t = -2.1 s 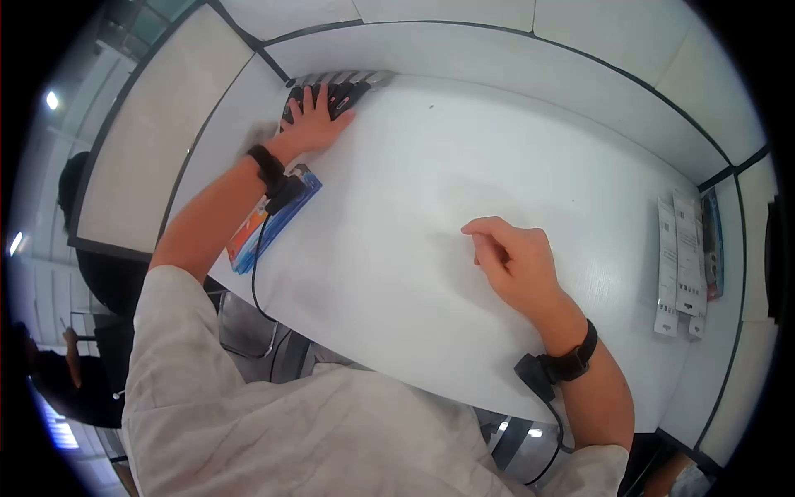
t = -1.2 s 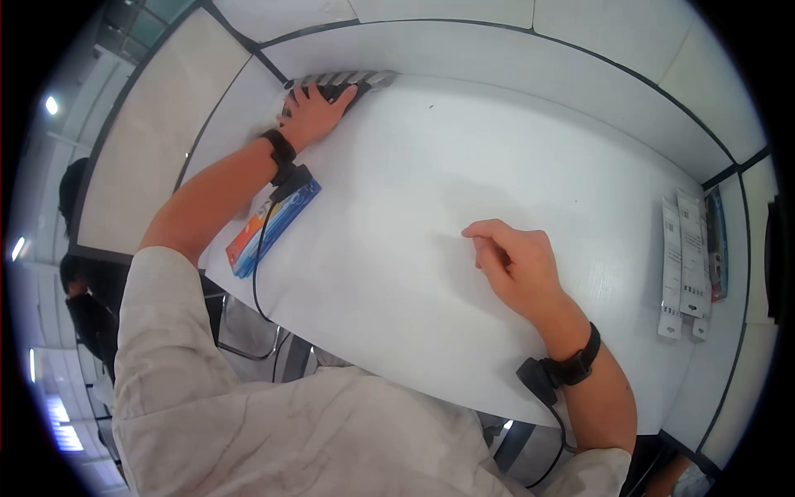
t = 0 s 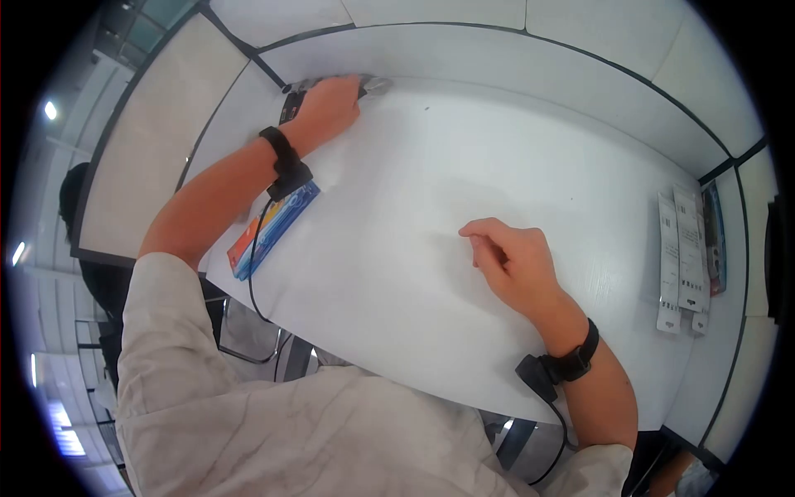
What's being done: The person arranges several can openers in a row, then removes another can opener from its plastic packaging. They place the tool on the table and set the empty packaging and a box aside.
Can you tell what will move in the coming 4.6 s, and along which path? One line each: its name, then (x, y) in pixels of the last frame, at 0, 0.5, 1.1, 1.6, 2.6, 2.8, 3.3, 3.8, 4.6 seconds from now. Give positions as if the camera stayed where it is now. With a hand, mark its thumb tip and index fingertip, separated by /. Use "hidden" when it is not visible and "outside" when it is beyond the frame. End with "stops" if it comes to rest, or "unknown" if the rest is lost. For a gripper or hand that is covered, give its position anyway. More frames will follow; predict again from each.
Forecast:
bunch of black-handled can openers: (294, 99) (293, 97) (291, 95) (294, 95) (335, 108) stops
bunch of black-handled can openers: (358, 89) (339, 104) (337, 100) (339, 99) (377, 122) stops
left hand: (360, 103)/(350, 96) (349, 102)/(335, 98) (336, 98)/(303, 88) (340, 97)/(305, 87) (332, 101)/(316, 81) (340, 111)/(322, 87) (347, 112)/(331, 71) (342, 119)/(333, 72) (344, 118)/(335, 93)

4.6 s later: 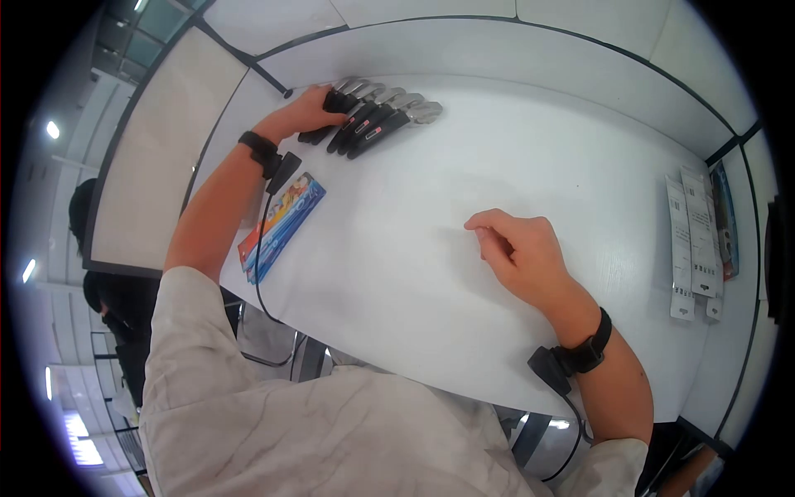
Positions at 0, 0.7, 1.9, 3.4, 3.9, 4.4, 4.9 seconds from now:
clear plastic blister shell: hidden hidden hidden (484, 187) (443, 215) (455, 217) (458, 223)
printed packaging card: hidden hidden hidden (484, 189) (443, 215) (454, 221) (457, 230)
left hand: (346, 119)/(335, 95) (341, 114)/(319, 98) (339, 118)/(352, 105) (398, 227)/(421, 190) (393, 213)/(411, 198) (392, 223)/(412, 195) (404, 235)/(411, 228)
right hand: (485, 235)/(475, 230) (484, 235)/(476, 231) (509, 217)/(502, 210) (592, 200)/(591, 202) (511, 211)/(517, 204) (515, 225)/(529, 212) (505, 237)/(530, 225)

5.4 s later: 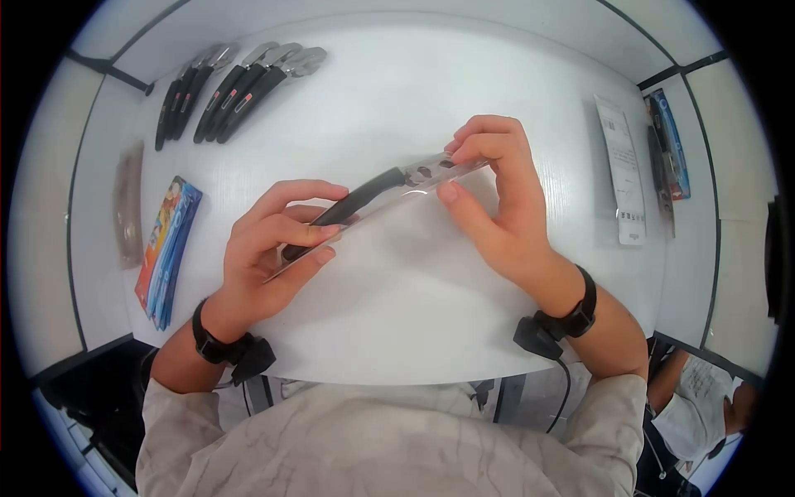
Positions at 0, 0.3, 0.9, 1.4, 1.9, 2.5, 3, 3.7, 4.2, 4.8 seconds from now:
black-handled can opener: (373, 193) (378, 193) (379, 188) (385, 181) (390, 181) (381, 177) hidden hidden hidden hidden
clear plastic blister shell: (376, 204) (382, 204) (384, 199) (387, 195) (391, 196) (388, 200) (371, 183) (344, 180) (339, 177) (346, 181)
printed packaging card: (378, 211) (383, 213) (385, 208) (388, 204) (392, 203) (388, 203) (371, 183) (344, 180) (339, 177) (347, 186)
left hand: (327, 250)/(333, 240) (332, 255)/(328, 246) (334, 254)/(336, 241) (332, 250)/(327, 244) (330, 254)/(325, 242) (313, 242)/(314, 228) (272, 197)/(299, 168) (324, 240)/(317, 154) (330, 239)/(309, 151) (336, 251)/(310, 152)
right hand: (447, 190)/(460, 159) (441, 192)/(455, 160) (454, 185)/(454, 159) (470, 172)/(466, 146) (480, 169)/(471, 145) (508, 143)/(481, 138) (456, 158)/(464, 139) (392, 299)/(381, 268) (397, 273)/(397, 262) (396, 278)/(403, 265)

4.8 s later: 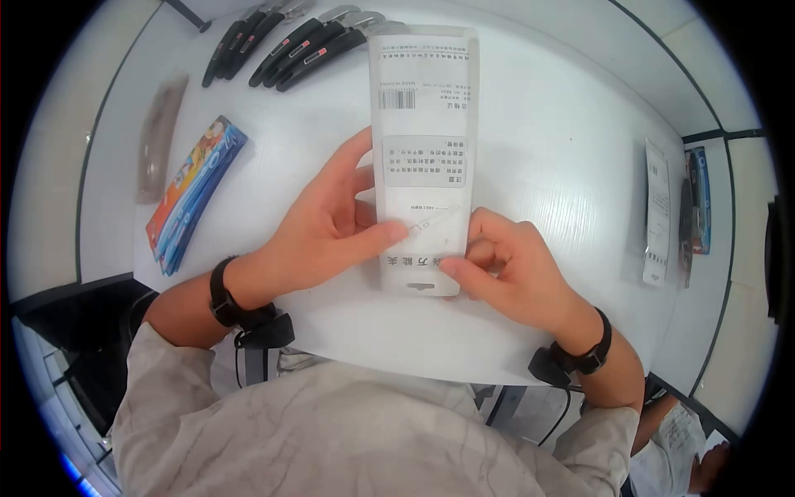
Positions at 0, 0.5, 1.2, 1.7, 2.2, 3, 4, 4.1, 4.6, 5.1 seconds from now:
black-handled can opener: hidden hidden (436, 63) (445, 78) (443, 80) (446, 95) (449, 110) (452, 112) (449, 120) (445, 124)
clear plastic blister shell: (422, 159) (425, 160) (431, 161) (438, 164) (437, 165) (441, 168) stops
printed packaging card: (422, 164) (425, 172) (429, 191) (432, 208) (431, 211) (430, 226) (428, 244) (428, 246) (427, 254) (425, 261)
left hand: (398, 227)/(392, 120) (395, 217)/(393, 125) (394, 221)/(399, 133) (398, 235)/(405, 137) (394, 230)/(405, 140) (396, 230)/(406, 145) (397, 237)/(406, 146) (397, 239)/(408, 145) (398, 234)/(414, 141) (397, 243)/(415, 140)
right hand: (449, 267)/(457, 256) (448, 273)/(452, 254) (449, 268)/(445, 251) (454, 263)/(436, 242) (453, 265)/(432, 240) (452, 264)/(432, 243) stops

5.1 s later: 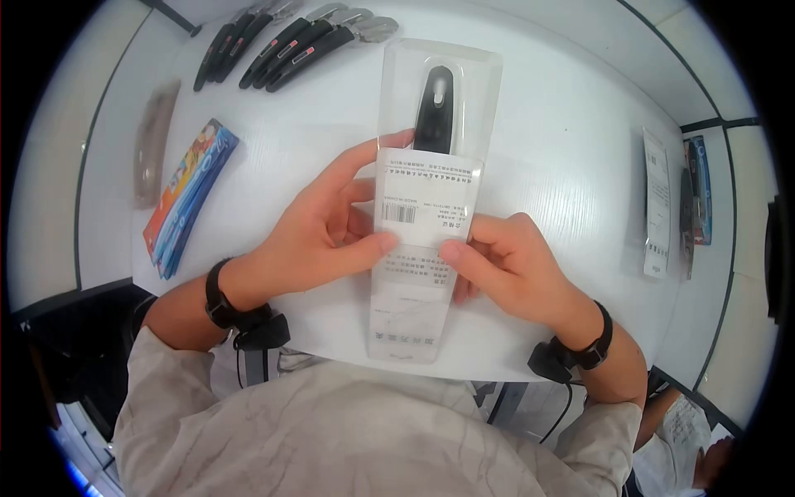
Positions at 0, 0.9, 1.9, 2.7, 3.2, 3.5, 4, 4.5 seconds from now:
black-handled can opener: (434, 118) (435, 132) (429, 150) (426, 158) (425, 162) (433, 156) (554, 107) (579, 110)
clear plastic blister shell: (432, 166) (433, 165) (429, 171) (426, 173) (425, 173) (434, 168) (528, 125) (566, 116)
printed packaging card: (417, 257) (416, 272) (413, 286) (413, 295) (412, 303) (421, 298) (441, 202) (453, 204)
left hand: (388, 241)/(403, 135) (390, 240)/(403, 135) (391, 240)/(398, 134) (386, 225)/(390, 132) (385, 236)/(389, 130) (395, 245)/(395, 134) (401, 256)/(414, 171) (395, 259)/(416, 194)
right hand: (446, 253)/(427, 244) (444, 265)/(426, 243) (443, 265)/(425, 239) (446, 257)/(438, 252) (450, 245)/(455, 260) (458, 236)/(459, 249) (545, 156)/(519, 171) (595, 127)/(572, 136)

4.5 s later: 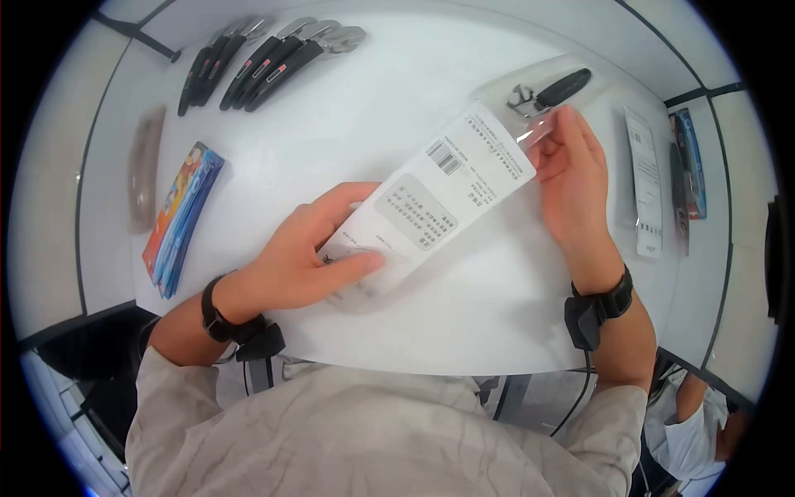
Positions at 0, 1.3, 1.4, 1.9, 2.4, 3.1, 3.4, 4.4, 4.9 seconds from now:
black-handled can opener: (549, 94) (525, 101) (526, 101) (526, 103) (526, 102) (531, 102) (517, 97) (462, 91) (478, 116)
clear plastic blister shell: (537, 102) (520, 103) (520, 103) (518, 105) (518, 105) (525, 104) (505, 108) (473, 91) (488, 139)
printed packaging card: (429, 203) (388, 266) (388, 266) (387, 262) (164, 212) (177, 199) stops
left hand: (375, 261)/(391, 197) (326, 264)/(371, 209) (321, 273)/(364, 195) (338, 273)/(372, 188) (153, 245)/(127, 208) (183, 241)/(151, 186) (218, 232)/(192, 148) (437, 45)/(506, 92) (475, 76)/(525, 134)
right hand: (568, 110)/(545, 122) (549, 113)/(532, 137) (548, 112)/(531, 137) (549, 109)/(533, 135) (548, 108)/(530, 133) (547, 113)/(531, 137) (527, 133)/(516, 157) (517, 159)/(521, 116) (547, 123)/(527, 113)

